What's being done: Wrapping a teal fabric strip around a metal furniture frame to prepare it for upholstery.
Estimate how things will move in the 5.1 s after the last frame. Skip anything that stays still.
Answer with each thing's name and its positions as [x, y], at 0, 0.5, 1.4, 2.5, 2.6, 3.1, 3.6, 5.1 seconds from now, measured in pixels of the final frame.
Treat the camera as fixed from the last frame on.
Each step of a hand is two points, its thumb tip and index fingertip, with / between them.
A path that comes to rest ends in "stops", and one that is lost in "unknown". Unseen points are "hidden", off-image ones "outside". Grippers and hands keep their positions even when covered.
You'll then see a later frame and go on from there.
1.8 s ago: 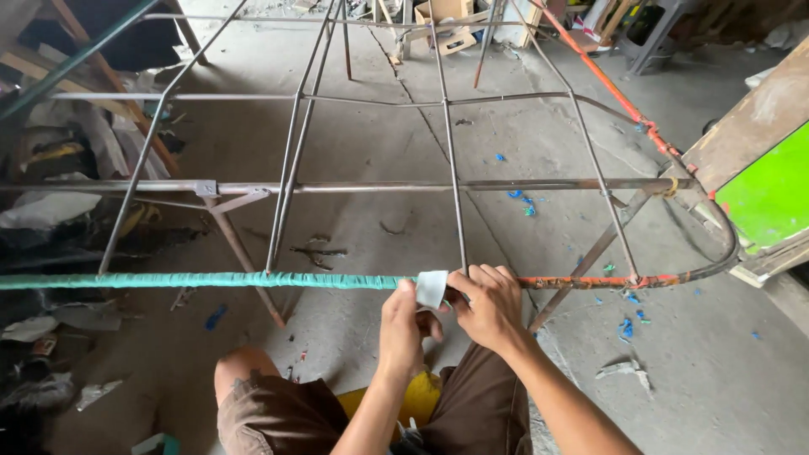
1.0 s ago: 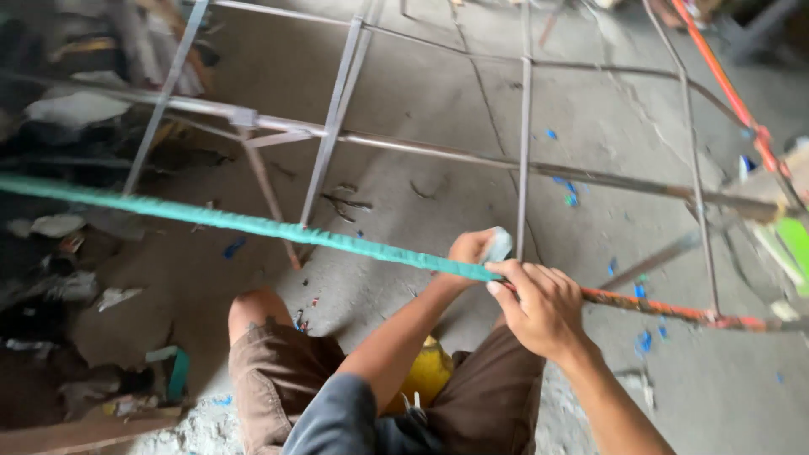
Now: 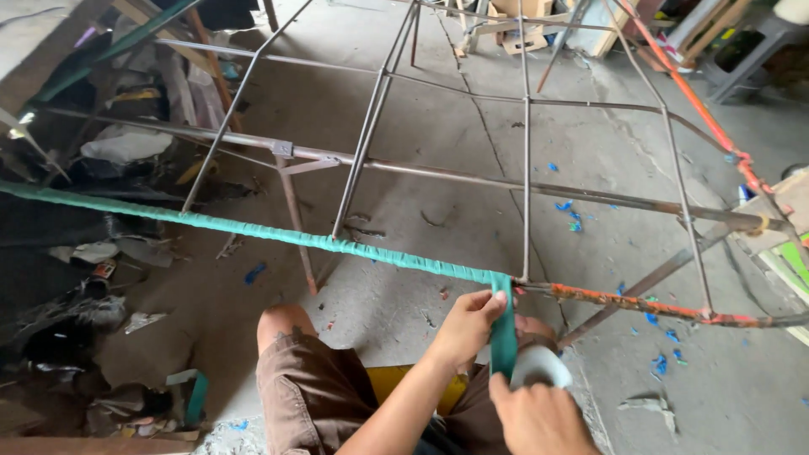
teal fabric strip: [504, 339] [488, 322] [503, 260] [504, 324] [504, 336] [501, 280] [498, 314] [508, 279]
left hand: [499, 287]/[518, 303] [481, 321]/[480, 353] [504, 268]/[500, 260] [503, 296]/[514, 300] [496, 299]/[509, 308] [493, 288]/[494, 266] [502, 284]/[500, 265] [503, 284]/[503, 266]
right hand: [505, 404]/[506, 394] [497, 286]/[502, 264] [510, 277]/[507, 264] [522, 310]/[523, 288] [521, 289]/[521, 263] [507, 287]/[516, 276] [516, 289]/[515, 268] [522, 258]/[522, 300]

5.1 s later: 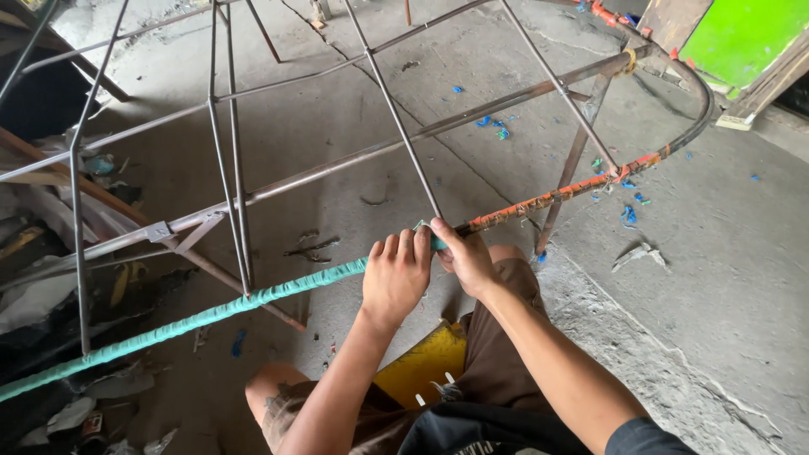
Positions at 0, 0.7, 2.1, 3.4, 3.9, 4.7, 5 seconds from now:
teal fabric strip: [431, 239] [437, 253] [425, 237] [416, 260] [470, 303] [428, 210] [420, 197]
left hand: [428, 246]/[420, 230] [421, 243]/[424, 231] [417, 192]/[431, 214] [394, 200]/[415, 219] [482, 322]/[492, 354] [412, 182]/[410, 188] [424, 186]/[407, 199]
right hand: [432, 213]/[453, 250] [442, 230]/[463, 263] [445, 235]/[435, 226] [439, 246]/[436, 234] [440, 241]/[436, 232] [445, 223]/[412, 221] [443, 216]/[432, 208]

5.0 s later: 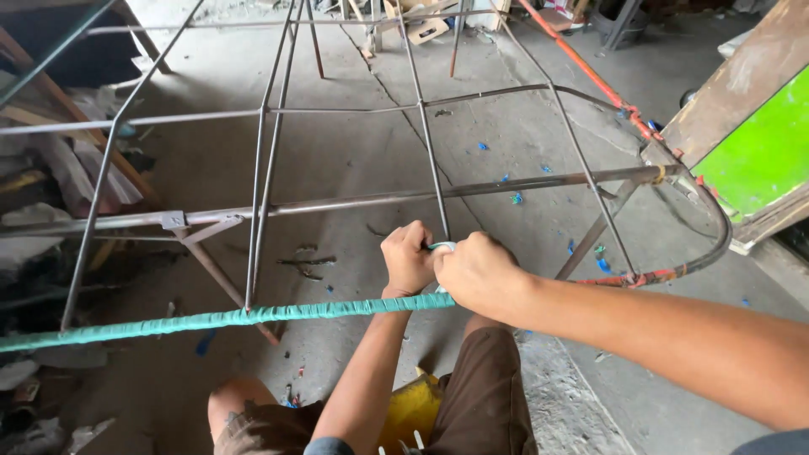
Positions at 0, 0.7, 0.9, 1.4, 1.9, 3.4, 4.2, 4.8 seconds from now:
teal fabric strip: [441, 250] [457, 341] [457, 335] [478, 339] [477, 264] [477, 268] [494, 327] [486, 329]
left hand: [447, 240]/[427, 248] [457, 323]/[468, 342] [458, 335]/[467, 360] [486, 350]/[496, 382] [490, 244]/[474, 245] [485, 250]/[481, 252] [478, 300]/[493, 333] [495, 338]/[495, 368]
right hand: [459, 274]/[450, 264] [497, 359]/[518, 352] [480, 295]/[478, 288] [471, 289]/[486, 298] [459, 278]/[494, 305] [477, 288]/[490, 292] [495, 371]/[488, 360] [496, 299]/[512, 307]

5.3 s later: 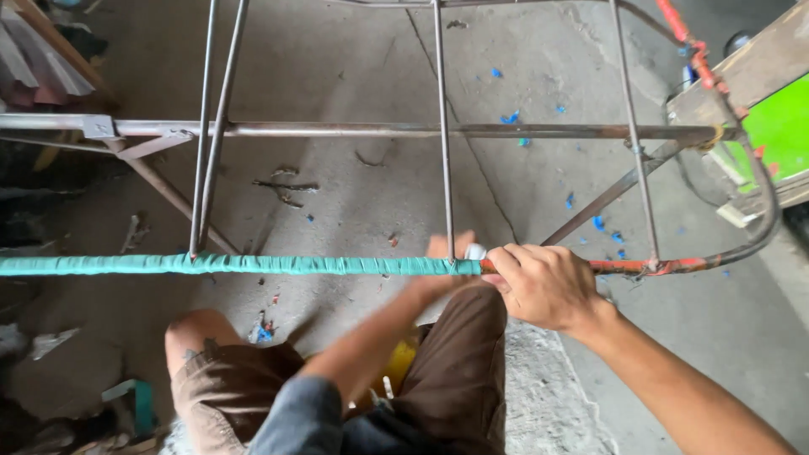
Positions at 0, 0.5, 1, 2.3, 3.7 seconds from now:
teal fabric strip: [473, 254] [487, 232] [484, 263] [473, 270] [505, 308]
left hand: [481, 253]/[474, 259] [475, 245]/[459, 242] [493, 277]/[488, 275] [496, 262]/[484, 272] [502, 268]/[510, 292]
right hand: [484, 278]/[502, 271] [478, 256]/[507, 285] [507, 276]/[498, 270] [494, 239]/[509, 283] [520, 316]/[496, 314]

